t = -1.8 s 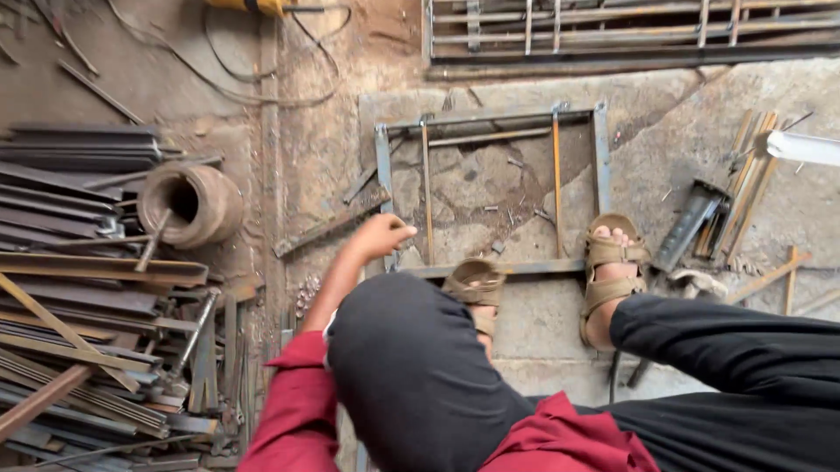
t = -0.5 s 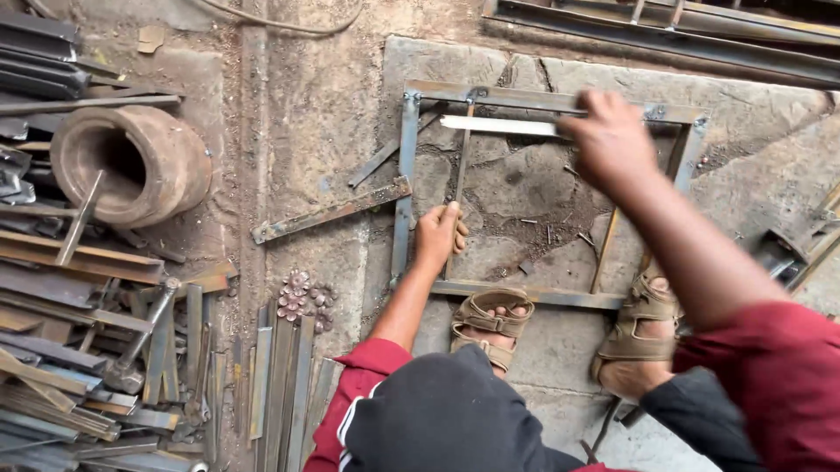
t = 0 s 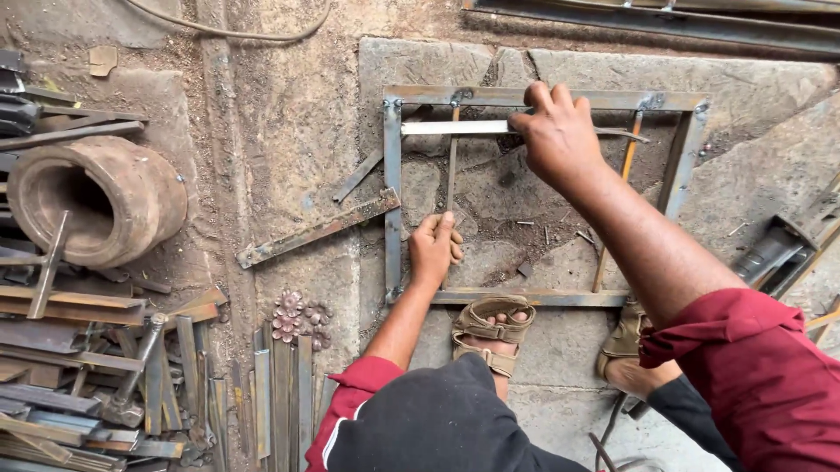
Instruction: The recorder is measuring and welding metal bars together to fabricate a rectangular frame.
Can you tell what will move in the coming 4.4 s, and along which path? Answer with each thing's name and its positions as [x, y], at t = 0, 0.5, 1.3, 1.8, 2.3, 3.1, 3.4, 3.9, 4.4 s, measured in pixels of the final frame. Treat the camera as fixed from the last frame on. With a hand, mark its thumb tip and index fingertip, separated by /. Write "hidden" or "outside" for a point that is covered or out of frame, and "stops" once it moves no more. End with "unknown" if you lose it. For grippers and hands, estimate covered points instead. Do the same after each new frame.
white and blue tape measure: [512, 127] [519, 134] [523, 132] [605, 128] [680, 264] [740, 270] [772, 260] outside outside
gray square steel bar: [521, 135] [521, 135] [521, 135] [521, 135] [545, 147] [543, 146] [546, 143] stops
rusty orange steel bar: [621, 190] [621, 190] [621, 190] [621, 190] [621, 190] [621, 190] [621, 190] [629, 228] [628, 232]
brown thin steel bar: [450, 191] [452, 193] [452, 192] [467, 192] stops
left hand: [449, 216]/[455, 225] [449, 214]/[458, 225] [449, 216]/[458, 224] [477, 198]/[469, 189] [550, 153]/[560, 144] [554, 152]/[570, 138] [566, 148]/[574, 136] [576, 146]/[579, 137] [565, 146]/[568, 137]
right hand: [538, 127]/[518, 124] [543, 133]/[521, 127] [541, 132]/[525, 125] [600, 140]/[591, 119] [649, 270]/[663, 242] [700, 268]/[722, 246] [724, 261]/[762, 242] [631, 243]/[638, 247] [641, 249]/[642, 241]

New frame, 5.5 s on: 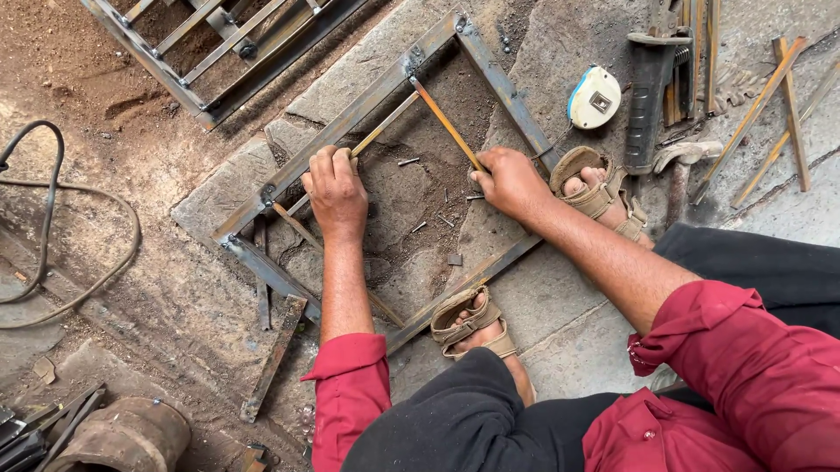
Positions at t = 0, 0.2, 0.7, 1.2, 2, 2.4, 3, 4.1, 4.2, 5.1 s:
black welding electrode holder: [647, 92] [647, 92] [647, 92] [647, 92] [647, 92] [671, 77] [522, 144] [522, 171] stops
left hand: [354, 158]/[345, 151] [354, 158]/[346, 150] [354, 157]/[347, 149] [429, 168]/[421, 167] [470, 147]/[469, 154] [472, 148]/[468, 149] [464, 141]/[462, 145] [458, 149]/[458, 149] stops
right hand: [471, 175]/[478, 161] [471, 175]/[479, 163] [471, 175]/[479, 164] [473, 175]/[480, 161] [613, 121]/[651, 89] [649, 121]/[708, 77] [500, 185]/[523, 117] [497, 208]/[519, 140] stops

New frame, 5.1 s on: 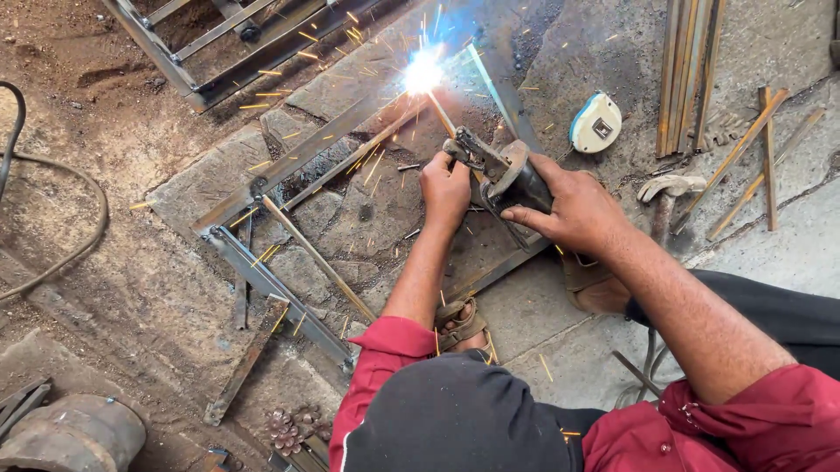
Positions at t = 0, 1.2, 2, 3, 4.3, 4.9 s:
white and blue tape measure: [596, 123] [628, 115] [485, 431] [515, 278] [485, 250] [436, 216]
black welding electrode holder: [520, 181] [624, 102] stops
gray square steel bar: [354, 156] [354, 156] [354, 156] [354, 156] [355, 161] [330, 306]
rusty orange steel bar: [472, 164] [496, 193] [423, 354] stops
left hand: [464, 156]/[463, 156] [492, 191]/[484, 194] [448, 411]/[448, 395] [337, 429]/[341, 424] [357, 165]/[352, 149] [338, 327]/[328, 324]
right hand: [507, 218]/[531, 151] [613, 134]/[649, 86] [501, 426]/[476, 421] [523, 266]/[515, 265] [513, 246]/[485, 239] [459, 195]/[435, 194]

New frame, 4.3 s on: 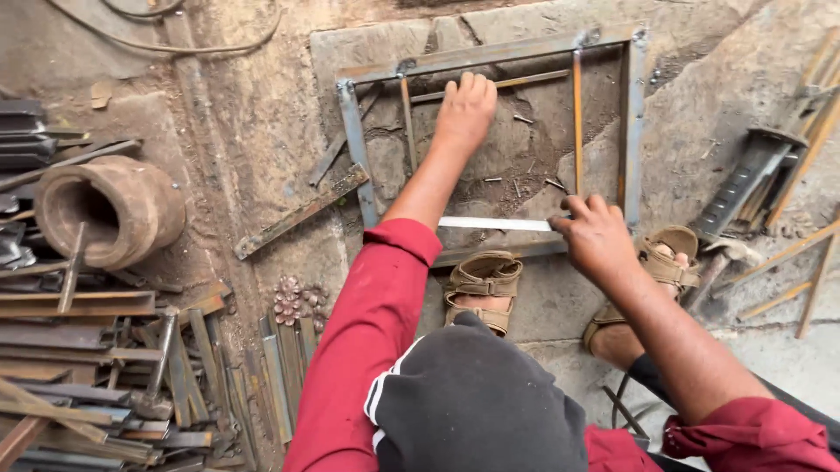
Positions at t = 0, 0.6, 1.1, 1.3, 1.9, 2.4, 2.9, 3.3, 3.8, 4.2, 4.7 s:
white and blue tape measure: [559, 223] [538, 167] [489, 104] [487, 104] [526, 259] [513, 257] [552, 300] stops
black welding electrode holder: [743, 181] [743, 181] [743, 181] [743, 181] [743, 181] [743, 181] [743, 181] [738, 194] [717, 173] [560, 331] [518, 320]
gray square steel bar: [493, 85] [461, 131] stops
brown thin steel bar: [412, 147] [412, 147] [393, 191] [398, 190] [402, 169] [401, 171] [402, 176] stops
left hand: [484, 99]/[489, 83] [389, 226]/[380, 221] [396, 231]/[393, 235] [399, 232]/[395, 234] [405, 225]/[404, 228] stops
right hand: [580, 239]/[556, 223] [559, 168]/[536, 158] [513, 103]/[495, 98] [514, 104]/[493, 99] [543, 259]/[526, 252] [529, 253]/[515, 253] [570, 282]/[561, 230] [705, 218]/[754, 202] [672, 207]/[707, 188] [562, 359]/[554, 295] [521, 351]/[512, 297]

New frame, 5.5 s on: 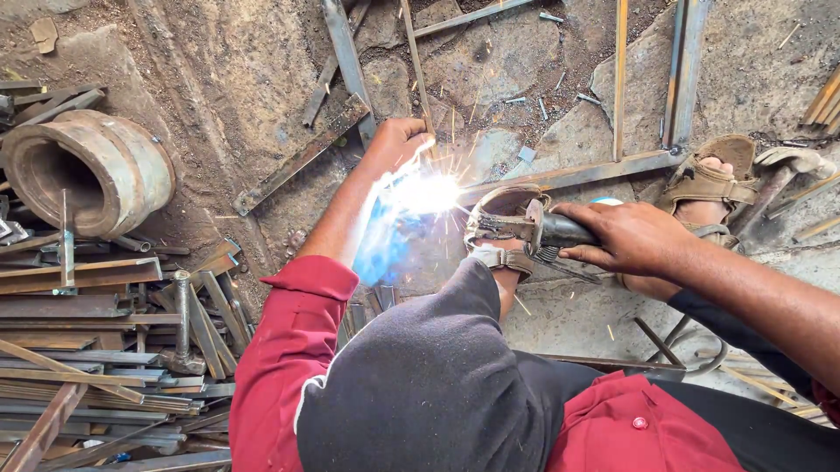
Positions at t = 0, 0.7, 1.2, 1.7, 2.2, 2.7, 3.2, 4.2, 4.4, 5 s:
white and blue tape measure: [606, 202] [606, 202] [606, 202] [604, 219] outside outside outside [640, 265] [697, 201] [734, 169]
black welding electrode holder: [556, 229] [558, 223] outside outside stops
brown thin steel bar: [421, 89] [422, 84] [409, 139] stops
left hand: [430, 138]/[430, 133] [432, 139]/[432, 142] [428, 98]/[419, 72] [491, 167]/[481, 131] [380, 225]/[368, 195] [295, 72]/[275, 47] [384, 428]/[356, 365] [593, 253]/[573, 240] [473, 222]/[465, 219] [502, 197]/[510, 195]
right hand: [566, 256]/[554, 205] [572, 253]/[567, 204] outside [587, 258]/[571, 236] outside unknown

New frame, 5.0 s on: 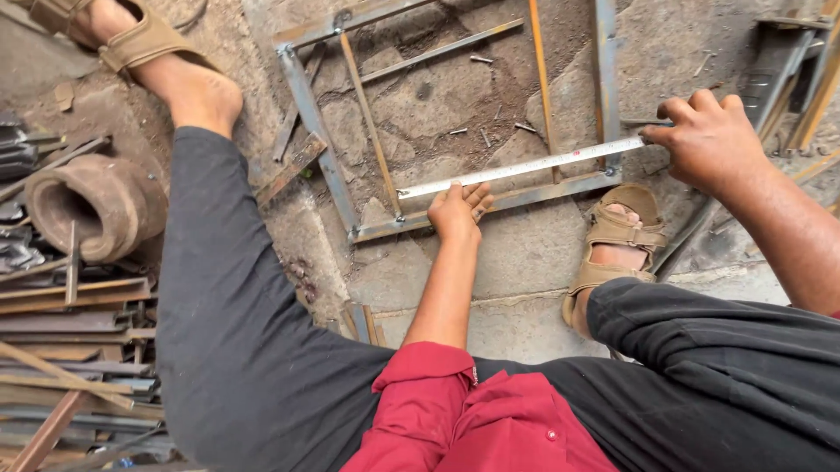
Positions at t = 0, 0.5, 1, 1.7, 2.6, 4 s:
white and blue tape measure: [652, 136] [635, 140] [626, 136] [692, 137] [626, 150] [626, 150]
gray square steel bar: [441, 51] [441, 51] [441, 51] [441, 51] [457, 202] [462, 200]
left hand: [454, 183]/[464, 183] [444, 184]/[448, 185] [452, 167]/[463, 178] [437, 79]/[423, 51] [458, 210]/[451, 203] [467, 204]/[456, 199]
right hand: [682, 164]/[646, 136] [660, 153]/[634, 133] [642, 139]/[626, 128] [685, 151]/[692, 94] [559, 165]/[559, 146] [732, 113]/[795, 75]

